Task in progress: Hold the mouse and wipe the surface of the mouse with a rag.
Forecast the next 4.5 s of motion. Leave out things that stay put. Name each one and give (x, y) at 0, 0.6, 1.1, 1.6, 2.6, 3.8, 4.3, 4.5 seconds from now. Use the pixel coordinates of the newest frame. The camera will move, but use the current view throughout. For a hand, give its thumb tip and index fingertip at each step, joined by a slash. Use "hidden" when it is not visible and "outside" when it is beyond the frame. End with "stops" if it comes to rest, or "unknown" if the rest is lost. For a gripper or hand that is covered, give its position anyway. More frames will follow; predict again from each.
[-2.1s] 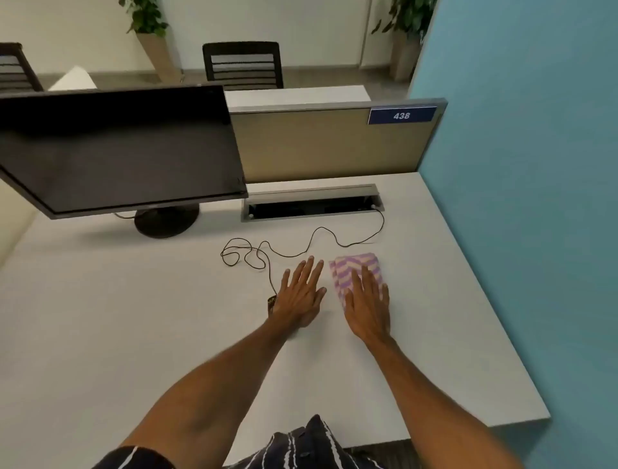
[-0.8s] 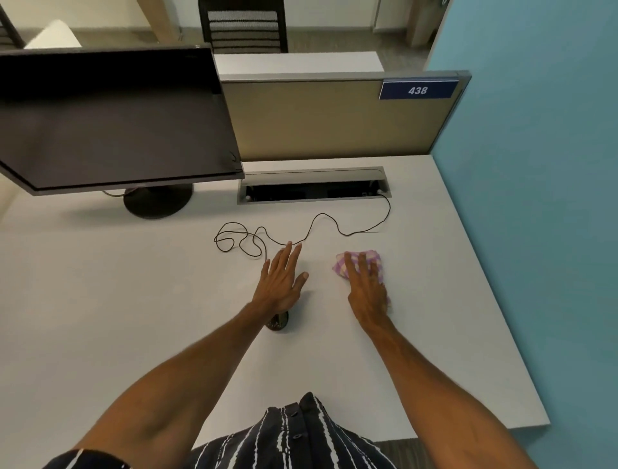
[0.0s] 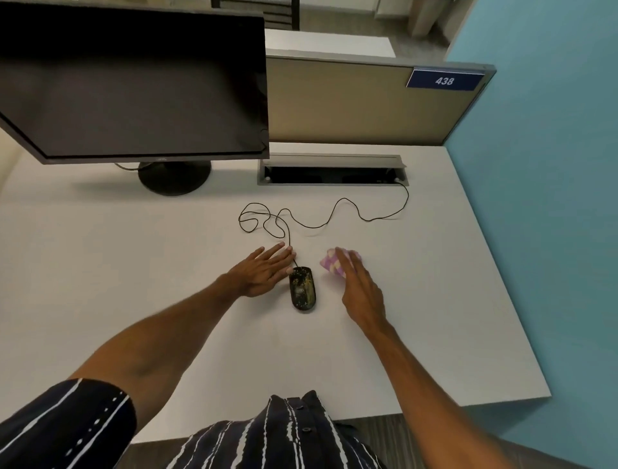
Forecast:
pink and white striped rag: (339, 262) (318, 261) (325, 258) (329, 270) (319, 271) (314, 272) (326, 268) (315, 273)
left hand: (290, 270)/(294, 249) (281, 318)/(291, 254) (287, 322)/(291, 254) (290, 322)/(290, 254) (291, 321)/(290, 254) (287, 325)/(290, 255) stops
right hand: (348, 288)/(342, 250) (322, 287)/(305, 255) (333, 282)/(323, 248) (341, 293)/(325, 261) (329, 296)/(311, 265) (319, 300)/(309, 264) (335, 295)/(324, 260) (320, 304)/(308, 267)

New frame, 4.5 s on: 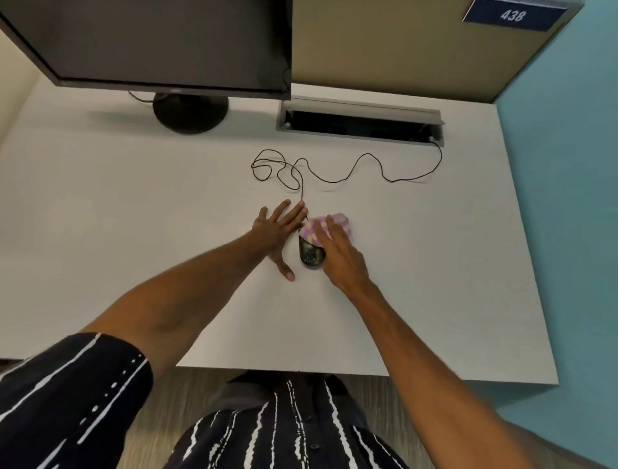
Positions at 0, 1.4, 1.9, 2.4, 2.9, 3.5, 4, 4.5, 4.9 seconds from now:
pink and white striped rag: (325, 229) (325, 251) (322, 248) (341, 251) (337, 266) (335, 268) (320, 262) (313, 250) (317, 275)
right hand: (327, 261)/(320, 222) (334, 281)/(322, 245) (333, 278)/(318, 242) (355, 283)/(344, 244) (350, 296)/(334, 261) (349, 301)/(330, 264) (328, 295)/(310, 262) (327, 281)/(308, 248) (339, 309)/(308, 277)

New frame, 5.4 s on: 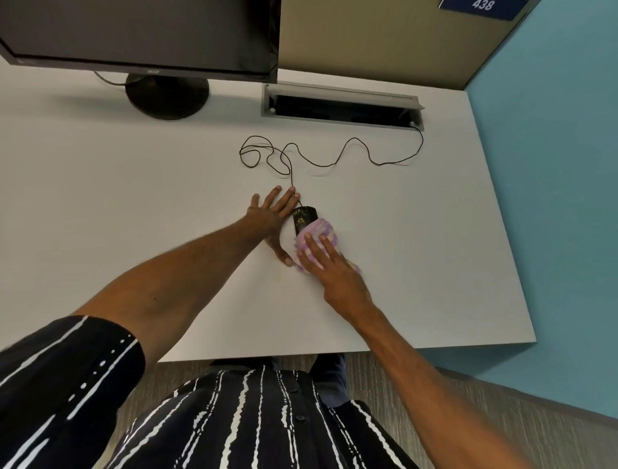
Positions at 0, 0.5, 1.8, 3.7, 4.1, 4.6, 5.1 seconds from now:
pink and white striped rag: (316, 243) (311, 226) (316, 215) (311, 231) (301, 202) (309, 237) (308, 208)
right hand: (330, 281)/(304, 250) (324, 254)/(303, 222) (331, 249)/(308, 215) (317, 259)/(303, 225) (308, 226)/(289, 199) (309, 268)/(289, 243) (316, 226)/(299, 201)

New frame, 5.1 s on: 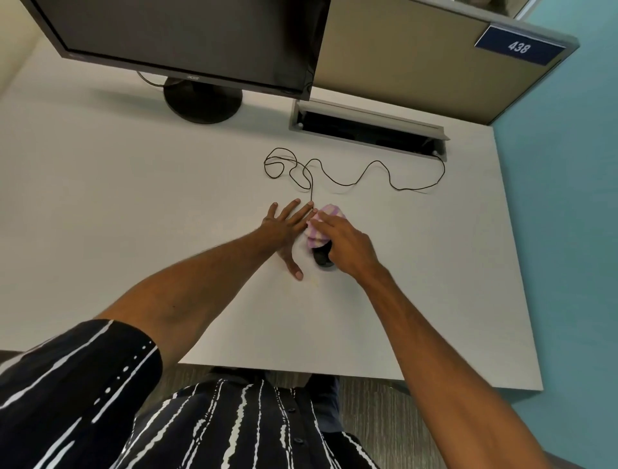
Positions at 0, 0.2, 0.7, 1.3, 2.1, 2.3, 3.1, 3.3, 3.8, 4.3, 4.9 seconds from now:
pink and white striped rag: (325, 225) (322, 235) (334, 219) (324, 243) (320, 223) (322, 230) (331, 221) (317, 226) (315, 235) (345, 210) (335, 242)
right hand: (331, 244)/(317, 218) (328, 264)/(313, 230) (355, 238)/(334, 210) (333, 273)/(309, 248) (317, 242)/(307, 220) (323, 259)/(310, 231) (346, 239)/(326, 213) (318, 248)/(306, 225) (308, 253)/(311, 251) (364, 226)/(345, 195) (358, 257)/(337, 233)

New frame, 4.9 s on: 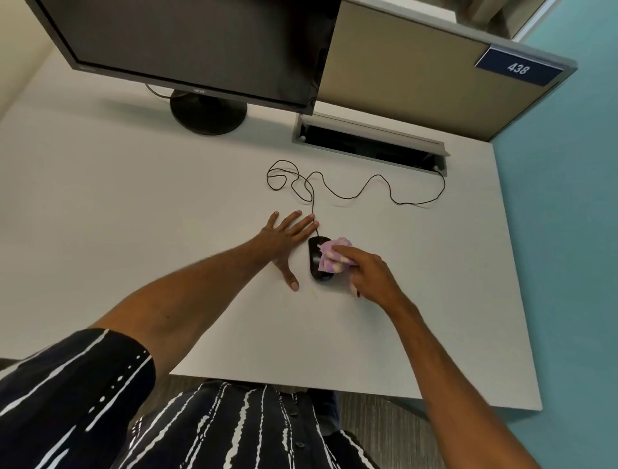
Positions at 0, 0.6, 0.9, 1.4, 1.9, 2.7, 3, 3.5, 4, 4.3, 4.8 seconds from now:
pink and white striped rag: (335, 255) (329, 243) (344, 255) (317, 257) (317, 296) (319, 275) (342, 280) (322, 245) (339, 278) (338, 234) (335, 265)
black wired mouse: (321, 258) (312, 255) (311, 261) (315, 267) (319, 275) (319, 275) (319, 275) (319, 275) (325, 270) (325, 270) (312, 255)
right hand: (358, 271)/(337, 247) (334, 267)/(333, 237) (359, 287)/(348, 253) (319, 285)/(303, 255) (326, 325)/(308, 300) (324, 306)/(308, 280) (361, 304)/(344, 280) (324, 273)/(314, 247) (358, 301)/(339, 278) (352, 254)/(337, 228) (343, 299)/(330, 263)

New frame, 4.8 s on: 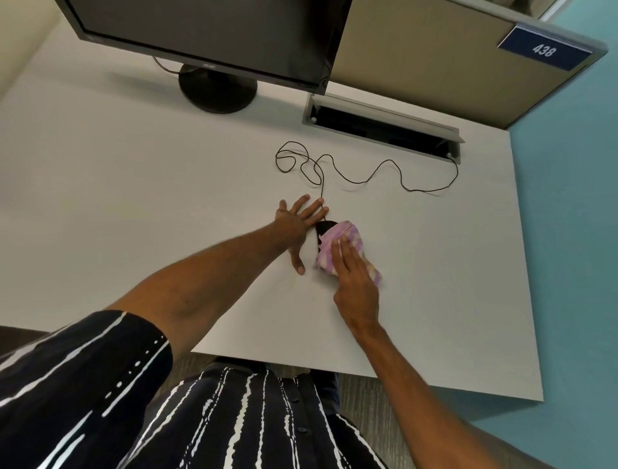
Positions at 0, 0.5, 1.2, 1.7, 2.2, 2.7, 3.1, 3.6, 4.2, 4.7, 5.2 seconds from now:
pink and white striped rag: (343, 250) (339, 244) (330, 262) (354, 227) (338, 245) (362, 229) (324, 232) (321, 267) (333, 231) (324, 273) (341, 264)
black wired mouse: (324, 232) (333, 247) stops
left hand: (302, 273)/(323, 205) (303, 275)/(322, 206) (302, 274)/(322, 205) (303, 275)/(323, 205) (302, 274)/(323, 206) (302, 275)/(322, 205) (303, 273)/(321, 208) (301, 272)/(323, 205) (303, 273)/(323, 205) (301, 271)/(324, 204) (304, 252)/(314, 196)
right hand: (349, 284)/(338, 247) (362, 273)/(345, 238) (332, 293)/(314, 269) (367, 247)/(356, 216) (345, 272)/(343, 241) (377, 247)/(367, 216) (333, 257)/(323, 233) (341, 286)/(329, 262) (342, 257)/(330, 230) (330, 297)/(315, 275) (361, 294)/(348, 261)

